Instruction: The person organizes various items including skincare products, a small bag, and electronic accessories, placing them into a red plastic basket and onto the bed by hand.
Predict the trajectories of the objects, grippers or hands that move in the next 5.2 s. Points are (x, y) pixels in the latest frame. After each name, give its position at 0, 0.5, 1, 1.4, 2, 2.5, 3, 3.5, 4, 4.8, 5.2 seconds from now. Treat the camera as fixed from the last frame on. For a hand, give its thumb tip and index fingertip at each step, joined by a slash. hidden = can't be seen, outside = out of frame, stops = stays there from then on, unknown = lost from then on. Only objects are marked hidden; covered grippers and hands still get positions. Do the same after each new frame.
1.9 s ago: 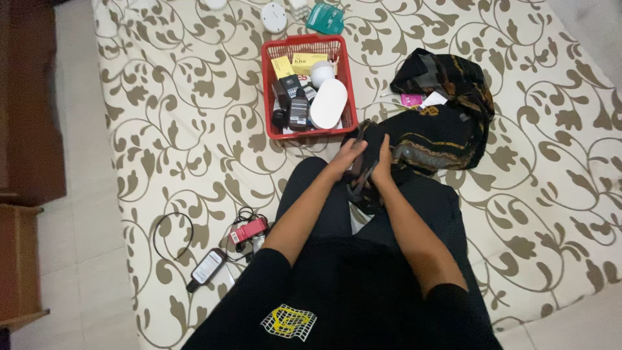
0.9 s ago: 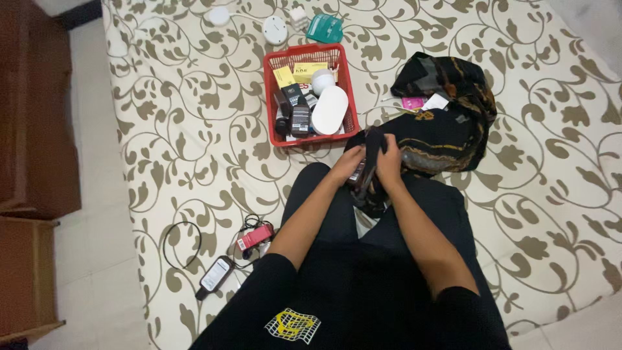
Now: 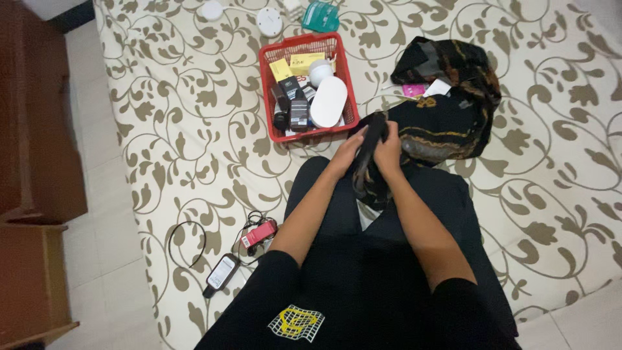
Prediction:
dark bottle with white label: hidden hidden (358, 140) (345, 133) (342, 132) (356, 136) (363, 146) (360, 154) stops
left hand: (360, 137)/(366, 129) (359, 142)/(364, 133) (361, 136)/(361, 131) (338, 123)/(353, 126) (331, 124)/(344, 120) (349, 130)/(351, 120) (369, 150)/(370, 132) (360, 137)/(361, 128) (355, 131)/(361, 140) (345, 127)/(361, 130) (358, 134)/(363, 131)
right hand: (375, 134)/(381, 123) (379, 128)/(385, 121) (366, 138)/(371, 126) (362, 142)/(366, 128) (356, 143)/(368, 127) (366, 138)/(375, 120) (377, 131)/(383, 123) (373, 141)/(375, 128) (379, 142)/(377, 128) (363, 149)/(364, 134) (363, 144)/(371, 133)

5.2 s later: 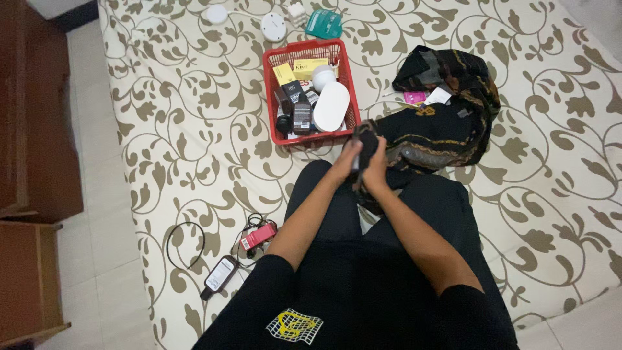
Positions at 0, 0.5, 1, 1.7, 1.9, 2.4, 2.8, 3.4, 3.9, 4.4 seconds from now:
black patterned cloth: (442, 124) (438, 126) (440, 129) (442, 121) (443, 122) (451, 121) (448, 128) (457, 122) (457, 123) (453, 127)
dark bottle with white label: (357, 158) (297, 114) (305, 114) (313, 115) stops
white bottle with blue cap: (437, 97) (437, 97) (437, 97) (437, 97) (437, 97) (441, 99) (430, 105) (366, 144) (357, 139) (348, 140)
left hand: (358, 142)/(363, 139) (312, 115)/(286, 105) (318, 115)/(295, 95) (405, 115)/(405, 106) (434, 104)/(430, 91) (449, 114)/(446, 84) (444, 107)/(428, 99) (372, 135)/(377, 136) (359, 141)/(356, 136) (347, 137)/(365, 139)
right hand: (363, 152)/(371, 141) (348, 149)/(350, 145) (348, 151)/(349, 147) (441, 129)/(449, 121) (434, 127)/(432, 120) (431, 132)/(424, 125) (419, 134)/(422, 131) (412, 135)/(416, 121) (374, 150)/(381, 134) (367, 167)/(363, 147)

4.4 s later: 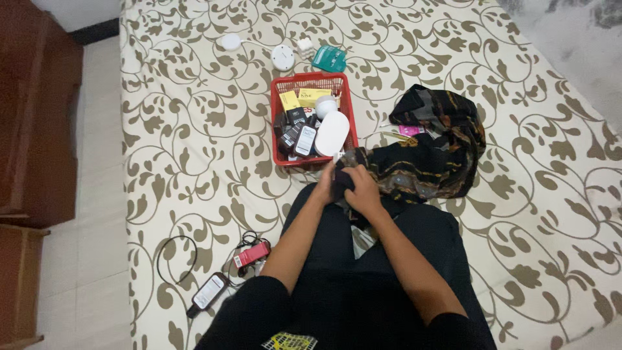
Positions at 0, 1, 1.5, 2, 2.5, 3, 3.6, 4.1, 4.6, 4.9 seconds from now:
white bottle with blue cap: (337, 161) (348, 171) (352, 176) (350, 174) (360, 168) (357, 175) (340, 163) (340, 163) (332, 162) (358, 175)
left hand: (337, 159)/(353, 162) (349, 164)/(359, 160) (349, 170)/(361, 161) (356, 173)/(357, 161) (357, 159)/(362, 154) (360, 170)/(366, 163) (345, 159)/(351, 152) (334, 153)/(342, 150) (324, 154)/(340, 151) (352, 155)/(354, 157)
right hand: (353, 188)/(350, 169) (360, 179)/(358, 159) (372, 170)/(375, 153) (368, 168)/(371, 154) (373, 163)/(372, 158) (376, 164)/(381, 155) (351, 188)/(351, 171) (357, 186)/(360, 169) (332, 193)/(331, 177) (364, 173)/(368, 160)

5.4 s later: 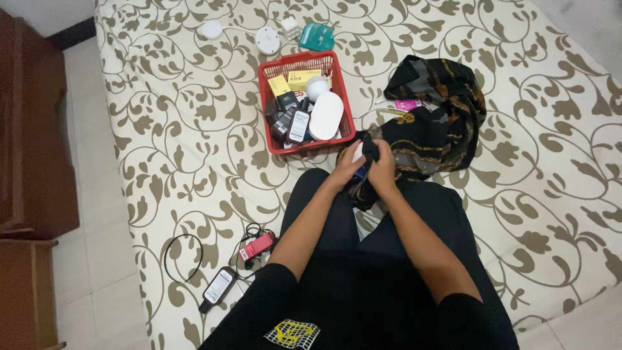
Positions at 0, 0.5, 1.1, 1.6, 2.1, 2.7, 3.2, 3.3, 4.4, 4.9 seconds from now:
black patterned cloth: (430, 132) (432, 136) (434, 138) (435, 131) (434, 129) (434, 136) (435, 135) (436, 138) (443, 138) (442, 136)
white bottle with blue cap: (359, 158) (354, 156) (348, 153) (357, 156) (366, 164) (347, 155) (344, 153) (336, 146) (350, 163) (350, 158)
left hand: (364, 158)/(359, 141) (357, 155)/(360, 143) (345, 147)/(352, 141) (356, 147)/(359, 146) (371, 170)/(372, 154) (339, 143)/(346, 146) (337, 143)/(341, 136) (326, 141)/(337, 137) (351, 147)/(363, 153) (351, 151)/(357, 144)
right hand: (373, 156)/(375, 141) (358, 163)/(360, 150) (355, 162)/(359, 149) (377, 149)/(378, 133) (377, 140)/(377, 138) (365, 165)/(362, 145) (354, 161)/(362, 147) (349, 175)/(349, 155) (362, 156)/(365, 142) (361, 156)/(370, 141)

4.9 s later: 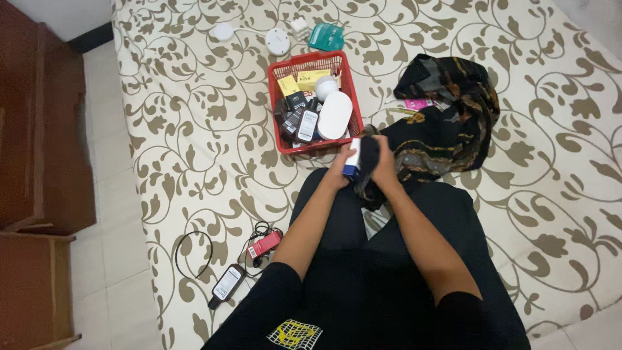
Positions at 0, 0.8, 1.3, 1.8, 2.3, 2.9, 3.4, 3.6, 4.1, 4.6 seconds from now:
black patterned cloth: (443, 132) (432, 135) (434, 136) (437, 132) (434, 132) (440, 129) (439, 129) (438, 126) (439, 126) (430, 121)
white bottle with blue cap: (352, 157) (346, 143) (337, 153) (356, 161) (359, 165) (300, 89) stops
small red carton: (264, 244) (264, 244) (264, 244) (264, 244) (264, 244) (264, 244) (264, 244) (264, 244) (268, 217) (272, 193)
left hand: (353, 151)/(359, 143) (341, 144)/(348, 137) (327, 141)/(344, 139) (355, 148)/(363, 142) (354, 153)/(363, 146) (305, 93)/(294, 77) (314, 101)/(309, 93) (318, 149)/(313, 141) (291, 239)/(289, 231) (275, 187)/(272, 187)
right hand: (363, 155)/(371, 140) (351, 166)/(354, 153) (349, 167)/(353, 154) (367, 152)/(373, 141) (385, 140)/(383, 139) (375, 152)/(375, 143) (371, 150)/(373, 146) (371, 149)/(374, 142) (370, 151)/(371, 144) (354, 152)/(351, 142)

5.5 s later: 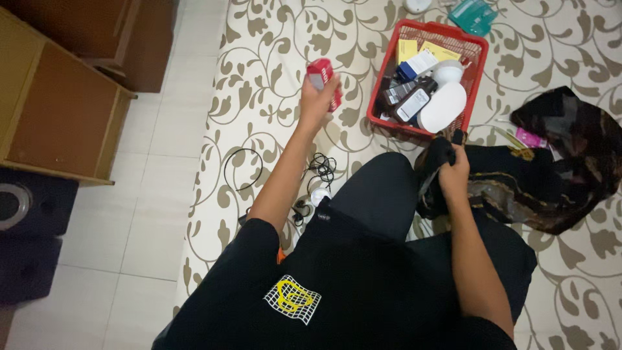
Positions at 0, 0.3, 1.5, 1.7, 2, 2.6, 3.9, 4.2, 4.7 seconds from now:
black patterned cloth: (535, 175) (545, 173) (547, 190) (546, 191) (539, 181) (545, 189) (551, 185) (541, 182) (543, 183)
small red carton: (325, 84) (397, 108) (430, 173) (423, 156) (424, 172) hidden (430, 161) (432, 143) (421, 153)
left hand: (338, 76)/(331, 72) (392, 89)/(400, 94) (425, 155)/(432, 150) (423, 144)/(431, 147) (429, 156)/(433, 149) (422, 146)/(432, 145) (421, 144)/(433, 150) (419, 133)/(437, 144) (418, 136)/(430, 144)
right hand: (442, 156)/(444, 146) (465, 150)/(469, 147) (456, 170)/(466, 146) (438, 182)/(442, 155) (448, 167)/(449, 148) (426, 182)/(430, 167) (444, 168)/(459, 154) (419, 178)/(429, 161) (426, 179)/(437, 161)

